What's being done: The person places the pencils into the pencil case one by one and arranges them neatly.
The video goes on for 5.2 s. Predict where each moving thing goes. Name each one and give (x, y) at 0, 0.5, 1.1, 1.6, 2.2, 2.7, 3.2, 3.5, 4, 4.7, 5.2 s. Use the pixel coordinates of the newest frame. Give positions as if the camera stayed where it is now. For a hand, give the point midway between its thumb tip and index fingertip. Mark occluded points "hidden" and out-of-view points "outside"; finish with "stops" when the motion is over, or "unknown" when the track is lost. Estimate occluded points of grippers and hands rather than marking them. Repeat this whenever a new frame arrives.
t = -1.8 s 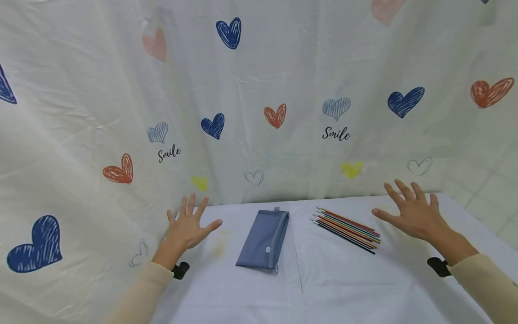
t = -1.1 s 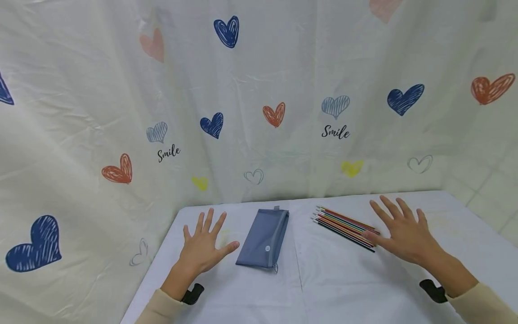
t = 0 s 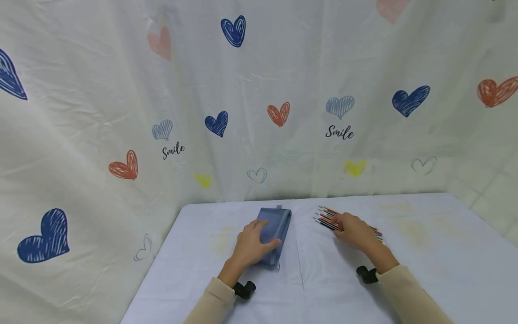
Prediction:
black pencil: (334, 230) (337, 232) (342, 238) (341, 241) (334, 243) (324, 241) (317, 241) (310, 247) (294, 246) (283, 241) (278, 237)
right hand: (342, 230) (345, 233) (345, 236) (344, 237) (337, 235) (329, 231) (324, 232) (317, 237) (301, 236) (291, 228) (289, 227)

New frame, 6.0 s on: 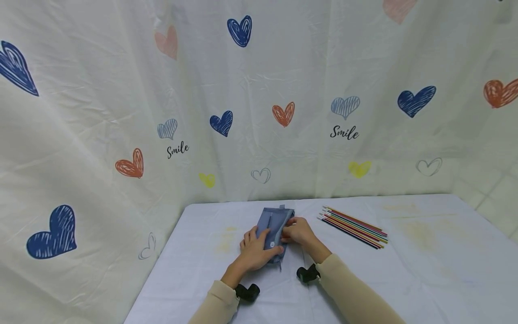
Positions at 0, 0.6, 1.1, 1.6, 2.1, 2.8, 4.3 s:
dark blue pencil: (350, 234) (350, 234) (350, 234) (350, 234) (350, 234) (337, 234) (331, 234)
right hand: (290, 229) (311, 228) (335, 224) (346, 226) (350, 229) (352, 234) (343, 230)

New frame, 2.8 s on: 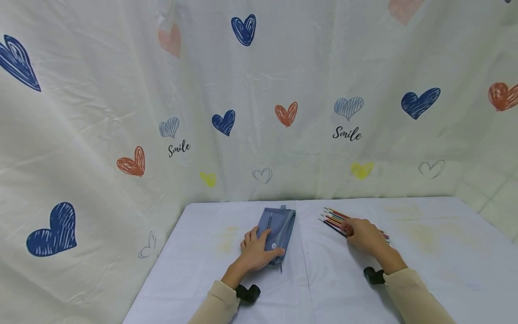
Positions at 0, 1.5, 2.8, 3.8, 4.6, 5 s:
dark blue pencil: (346, 236) (341, 236) (325, 241) (311, 249) (299, 245) (292, 241)
right hand: (354, 236) (345, 231) (330, 235) (314, 243) (303, 239) (297, 235)

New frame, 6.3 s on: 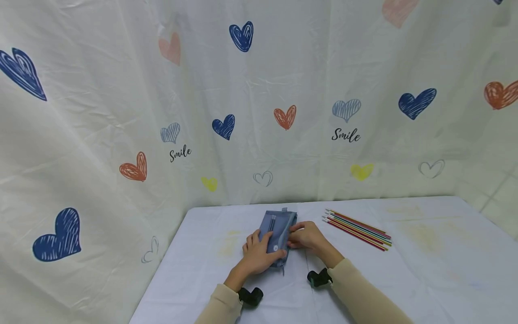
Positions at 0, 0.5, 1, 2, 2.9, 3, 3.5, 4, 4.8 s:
red pencil: (355, 236) (355, 236) (355, 236) (355, 236) (355, 236) (355, 236) (353, 237) (353, 238) (345, 236)
right hand: (296, 235) (322, 234) (335, 233) (350, 228) (363, 234) (364, 236) (362, 239) (362, 240) (351, 238)

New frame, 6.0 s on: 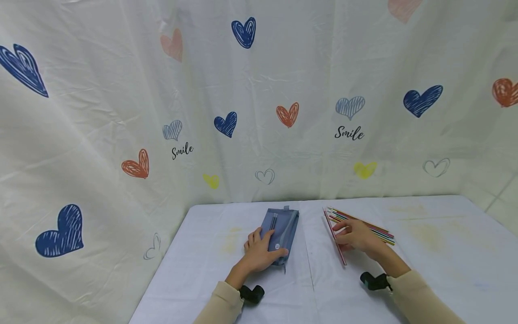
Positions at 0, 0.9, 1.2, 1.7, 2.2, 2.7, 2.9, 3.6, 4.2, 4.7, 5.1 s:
red pencil: (335, 238) (316, 244) (306, 241) (297, 243) (291, 241) (285, 238) hidden hidden hidden hidden hidden
right hand: (342, 237) (323, 242) (313, 240) (303, 239) (299, 236) (295, 237) (295, 236) (308, 234) (348, 226) (357, 227) (363, 229)

